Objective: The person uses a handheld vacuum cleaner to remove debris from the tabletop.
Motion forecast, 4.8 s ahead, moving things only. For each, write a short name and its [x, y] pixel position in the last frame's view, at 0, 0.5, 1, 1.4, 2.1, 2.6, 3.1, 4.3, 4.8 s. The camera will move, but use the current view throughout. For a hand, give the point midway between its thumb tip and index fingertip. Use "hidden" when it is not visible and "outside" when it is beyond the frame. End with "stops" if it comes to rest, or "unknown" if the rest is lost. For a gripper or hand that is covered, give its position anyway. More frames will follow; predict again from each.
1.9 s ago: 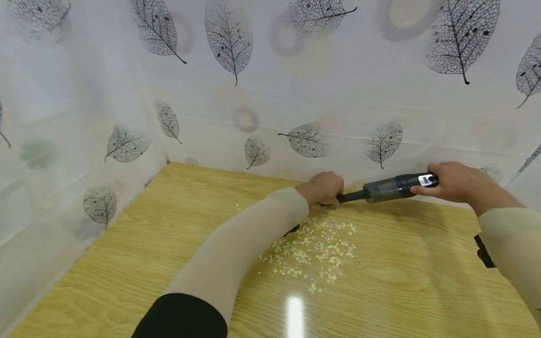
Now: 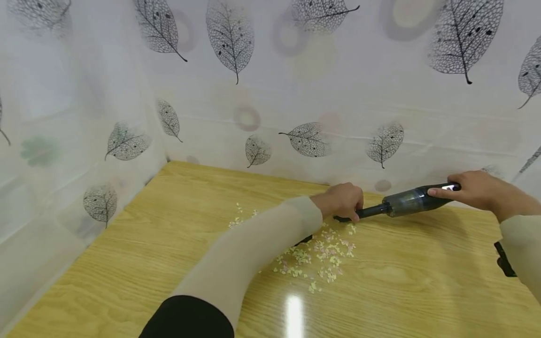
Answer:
black handheld vacuum cleaner: [402, 203] [411, 204] [418, 210] [418, 216] [410, 219] [404, 219] [398, 216] [385, 207] [384, 206]
left hand: [359, 220] [367, 220] [375, 225] [373, 231] [366, 233] [361, 231] [354, 227] [341, 214] [338, 212]
right hand: [444, 187] [456, 188] [461, 195] [461, 200] [456, 209] [448, 208] [439, 209] [426, 205] [424, 205]

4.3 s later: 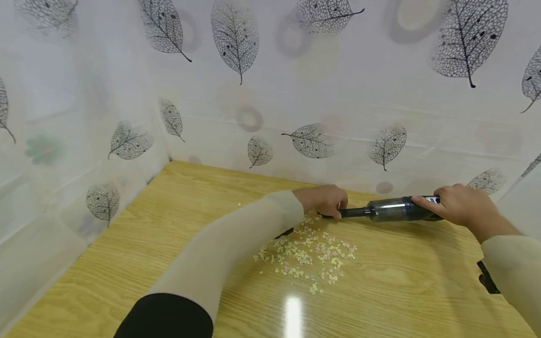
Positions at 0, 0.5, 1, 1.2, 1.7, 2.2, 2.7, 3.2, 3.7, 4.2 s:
black handheld vacuum cleaner: [387, 209] [386, 208] [380, 206] [379, 204] [375, 205] [371, 206] [366, 206] [361, 206] [357, 206] [354, 205]
left hand: [342, 216] [340, 213] [334, 211] [333, 209] [330, 211] [327, 213] [321, 213] [316, 212] [313, 212] [308, 211]
right hand: [428, 208] [426, 207] [420, 206] [419, 205] [413, 205] [409, 204] [405, 205] [399, 204] [394, 203] [390, 202]

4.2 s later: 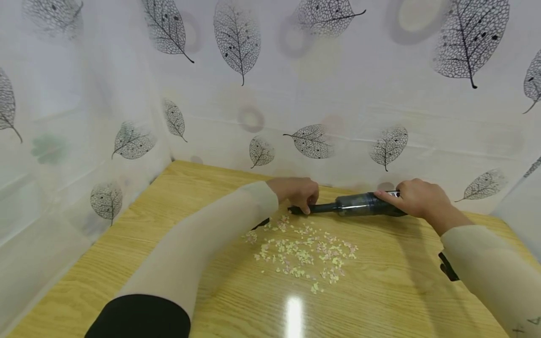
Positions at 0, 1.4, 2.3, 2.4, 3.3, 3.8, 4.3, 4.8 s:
black handheld vacuum cleaner: [355, 205] [348, 206] [344, 206] [344, 205] [339, 207] [336, 208] [333, 208] [326, 207]
left hand: [310, 211] [303, 214] [301, 211] [301, 210] [295, 210] [291, 211] [287, 210] [280, 210]
right hand: [391, 203] [378, 197] [374, 201] [374, 202] [370, 205] [368, 207] [364, 205] [357, 205]

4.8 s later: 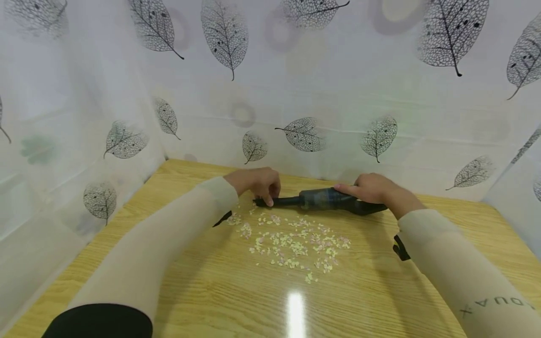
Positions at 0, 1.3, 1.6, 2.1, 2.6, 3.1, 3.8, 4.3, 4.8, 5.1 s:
black handheld vacuum cleaner: [318, 199] [302, 194] [299, 194] [297, 193] [301, 194] [308, 195] [318, 197] [325, 198] [332, 199] [336, 198]
left hand: [274, 203] [259, 199] [256, 199] [253, 200] [256, 202] [263, 203] [272, 206] [279, 208] [286, 208] [291, 208]
right hand: [349, 196] [330, 190] [327, 189] [325, 188] [330, 187] [337, 188] [347, 190] [353, 192] [360, 193] [364, 191]

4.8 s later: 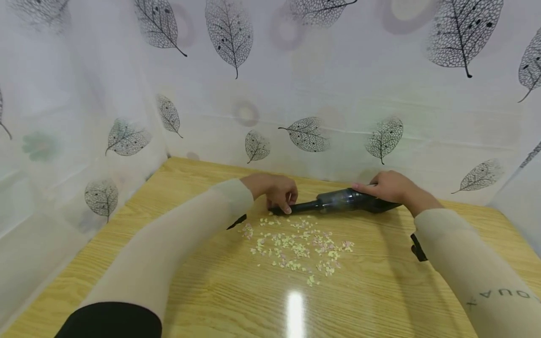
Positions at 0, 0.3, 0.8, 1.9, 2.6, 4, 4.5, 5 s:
black handheld vacuum cleaner: [336, 201] [339, 200] [349, 201] [371, 205] [377, 208] [364, 208] [357, 204] [348, 203]
left hand: [289, 210] [293, 210] [304, 210] [325, 209] [331, 216] [317, 217] [310, 215] [301, 213]
right hand: [365, 195] [368, 194] [378, 196] [402, 196] [408, 199] [395, 200] [384, 196] [375, 192]

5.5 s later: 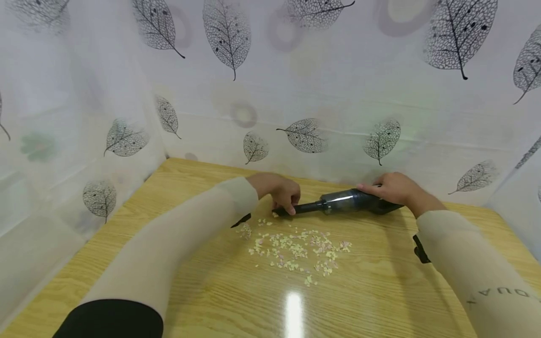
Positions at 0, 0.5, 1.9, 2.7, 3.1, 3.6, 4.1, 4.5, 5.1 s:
black handheld vacuum cleaner: [339, 202] [335, 201] [334, 201] [329, 200] [326, 200] [322, 200] [316, 198] [311, 198] [305, 198]
left hand: [292, 212] [288, 213] [293, 215] [289, 215] [286, 215] [284, 214] [279, 210] [271, 211] [264, 211]
right hand: [365, 192] [362, 191] [360, 193] [355, 194] [352, 193] [348, 192] [344, 192] [337, 191] [335, 189]

